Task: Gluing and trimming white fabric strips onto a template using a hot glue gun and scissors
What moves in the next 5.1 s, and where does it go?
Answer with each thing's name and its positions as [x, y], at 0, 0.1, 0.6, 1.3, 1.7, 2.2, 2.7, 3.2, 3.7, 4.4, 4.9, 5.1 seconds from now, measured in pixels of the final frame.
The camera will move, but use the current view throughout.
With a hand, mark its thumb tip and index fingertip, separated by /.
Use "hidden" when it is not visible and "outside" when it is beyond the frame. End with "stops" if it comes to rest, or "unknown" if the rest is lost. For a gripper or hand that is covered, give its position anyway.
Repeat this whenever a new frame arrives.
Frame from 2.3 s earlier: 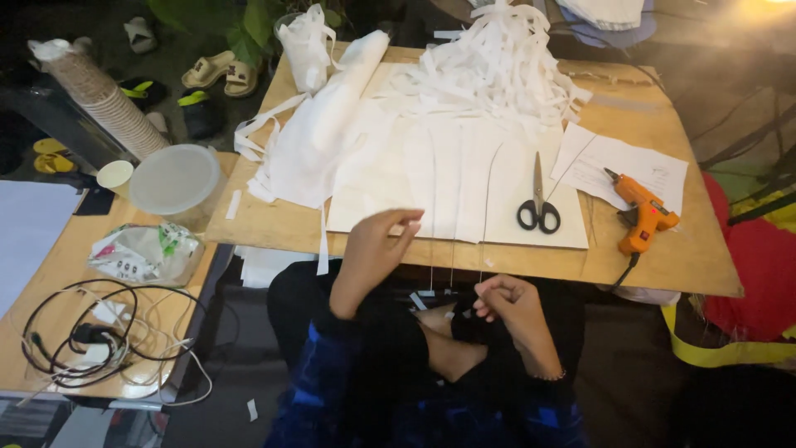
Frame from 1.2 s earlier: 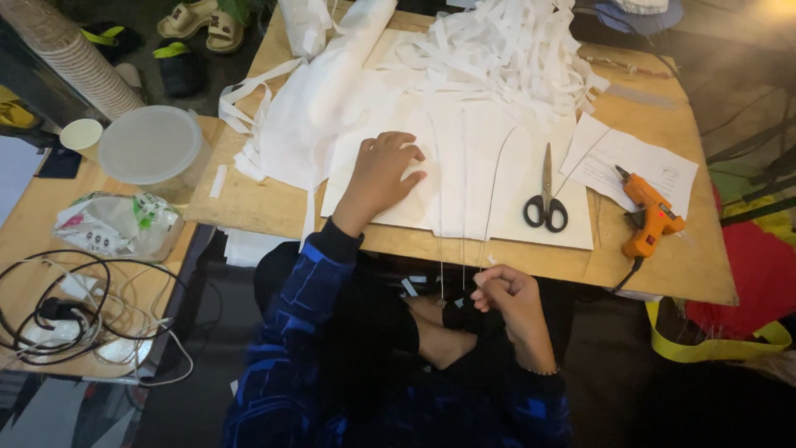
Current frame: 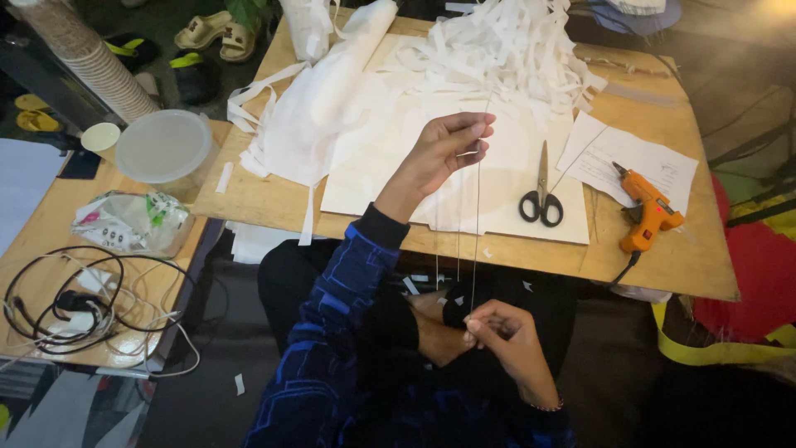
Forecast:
thin dark wire: [478, 207] [478, 206] [478, 207] [473, 207] [456, 208] [501, 202] [505, 197] [511, 200] [513, 199] [496, 206] [482, 203] [479, 203]
left hand: [481, 128]/[491, 120] [481, 129]/[490, 121] [479, 131]/[487, 123] [470, 114]/[479, 107] [431, 110]/[432, 105] [360, 104]/[362, 118] [383, 138]/[387, 143] [384, 122]/[384, 145] [391, 123]/[397, 147] [428, 143]/[432, 131] [477, 195]/[480, 183] [486, 199]/[488, 181]
right hand: [469, 322]/[468, 326] [471, 323]/[470, 326] [467, 326]/[466, 331] [470, 324]/[468, 326] [473, 320]/[470, 324] [485, 307]/[481, 311] [488, 304]/[484, 308] [490, 307]/[486, 313] [491, 308]/[487, 312] [484, 301]/[482, 306] [471, 283]/[469, 290] [470, 281]/[469, 287]

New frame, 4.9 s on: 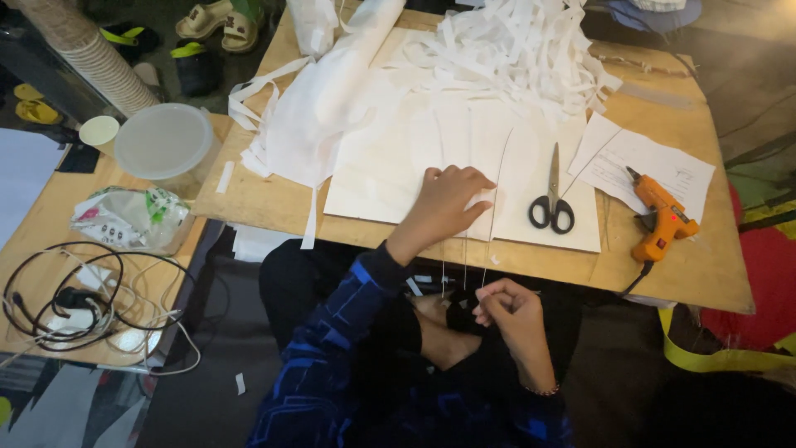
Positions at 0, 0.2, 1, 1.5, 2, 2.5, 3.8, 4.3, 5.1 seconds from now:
thin dark wire: [494, 209] [491, 209] [494, 200] [483, 208] [485, 201] [482, 198] [479, 196] [482, 195] [480, 189]
left hand: [490, 202]/[493, 189] [499, 206]/[501, 187] [499, 207]/[503, 184] [485, 206]/[489, 187] [490, 210]/[484, 187] [489, 209]/[482, 182] [485, 203]/[484, 174] [485, 202]/[484, 177] [473, 190]/[479, 171]
right hand: [481, 291]/[478, 298] [480, 289]/[479, 296] [479, 284]/[479, 286] [472, 291]/[472, 294] [478, 285]/[475, 285] [475, 283]/[474, 283] [478, 276]/[476, 277] [478, 272]/[474, 276] [474, 268]/[472, 270]

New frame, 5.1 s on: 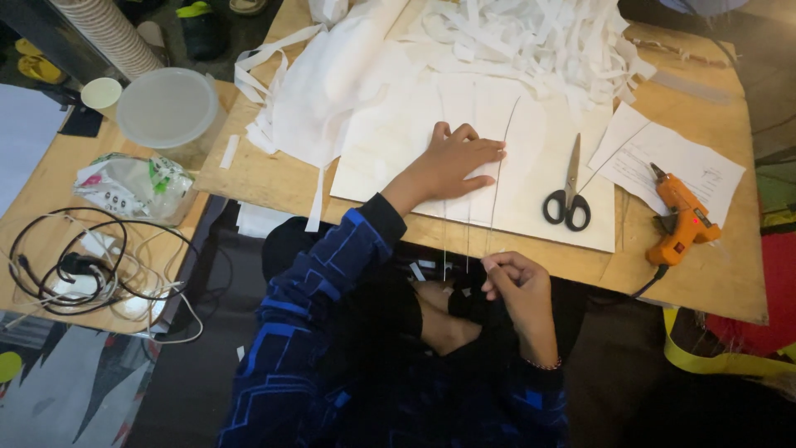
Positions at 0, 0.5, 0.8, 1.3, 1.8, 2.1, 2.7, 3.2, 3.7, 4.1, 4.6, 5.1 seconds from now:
left hand: [491, 180]/[499, 160] [495, 180]/[500, 159] [496, 181]/[499, 159] [496, 181]/[497, 160] [498, 186]/[495, 163] [499, 188]/[495, 161] [501, 189]/[504, 160] [500, 180]/[506, 154] [416, 193]/[419, 160] [453, 208]/[452, 172] [497, 214]/[502, 185] [506, 218]/[512, 190]
right hand: [486, 262]/[483, 264] [485, 263]/[483, 262] [491, 264]/[487, 260] [489, 262]/[486, 261] [486, 261]/[482, 262] [525, 252]/[520, 254] [517, 141]/[505, 139] [525, 136]/[511, 137] [504, 155]/[508, 129] [503, 153]/[507, 128] [501, 151]/[508, 126] [502, 147]/[517, 106]

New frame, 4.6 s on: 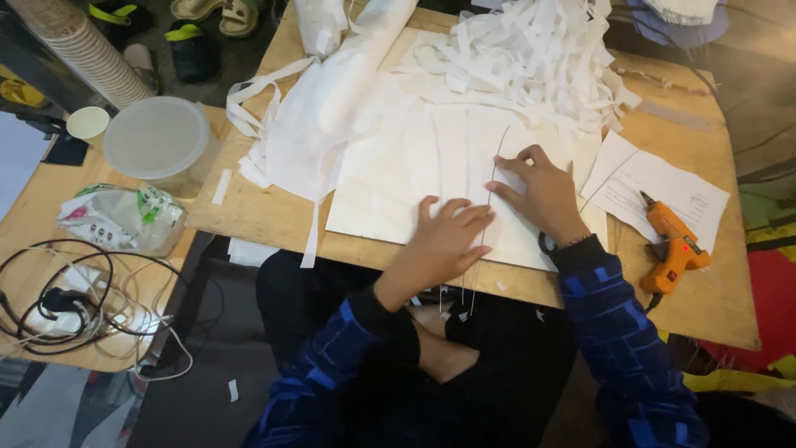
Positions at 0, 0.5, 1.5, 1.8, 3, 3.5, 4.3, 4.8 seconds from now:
left hand: [488, 248]/[491, 219] [497, 251]/[501, 222] [487, 244]/[492, 221] [487, 246]/[492, 220] [488, 247]/[490, 221] [487, 237]/[490, 219] [365, 224]/[368, 202] [492, 229]/[500, 203]
right hand: [490, 186]/[496, 160] [490, 180]/[504, 139] [488, 180]/[498, 143] [492, 181]/[498, 145] [493, 179]/[503, 144] stops

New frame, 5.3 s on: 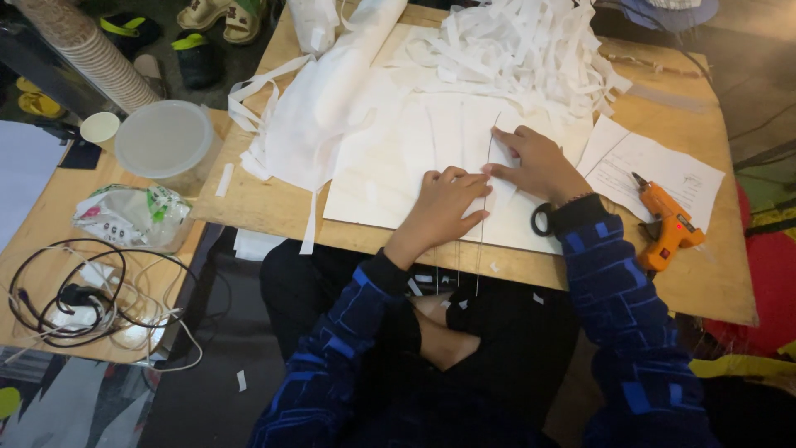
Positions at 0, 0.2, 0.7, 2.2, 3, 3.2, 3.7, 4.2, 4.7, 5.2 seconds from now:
orange hot glue gun: [669, 217] [669, 217] [671, 222] [553, 135] [547, 132] [550, 132] [555, 131] [548, 123] [555, 116] [582, 107]
left hand: [486, 214]/[488, 196] [486, 215]/[485, 198] [486, 216]/[486, 191] [491, 222]/[491, 172] stops
right hand: [491, 169]/[493, 130] [505, 165]/[507, 126] [647, 232]/[678, 257] [550, 158]/[575, 148] [550, 149]/[578, 138] [552, 150]/[581, 138] [559, 150]/[592, 136] [554, 146]/[582, 129] [562, 143]/[590, 122] [578, 133]/[588, 128]

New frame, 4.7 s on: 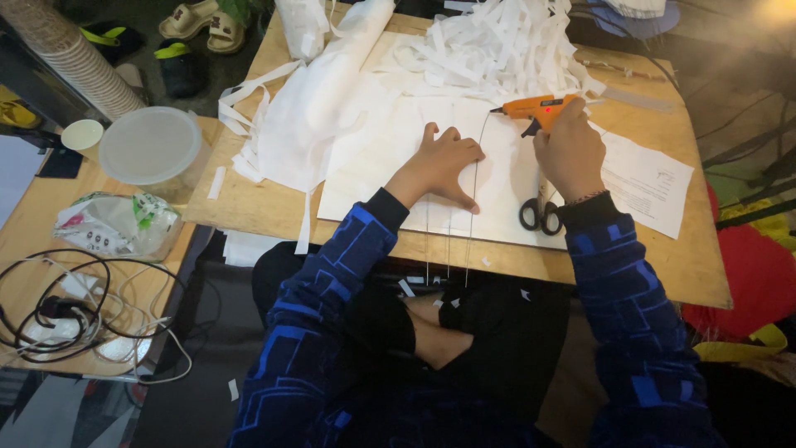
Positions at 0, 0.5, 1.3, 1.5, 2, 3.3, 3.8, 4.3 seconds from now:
orange hot glue gun: [539, 109] [563, 99] [538, 100] [537, 100] [535, 100] [533, 100] [536, 103] [548, 94]
right hand: [546, 135]/[571, 114] [561, 124]/[569, 120] [535, 132]/[557, 114] [533, 132]/[555, 113] [534, 132]/[553, 114] [532, 129]/[551, 113] [531, 136]/[551, 117] [539, 128]/[563, 111]

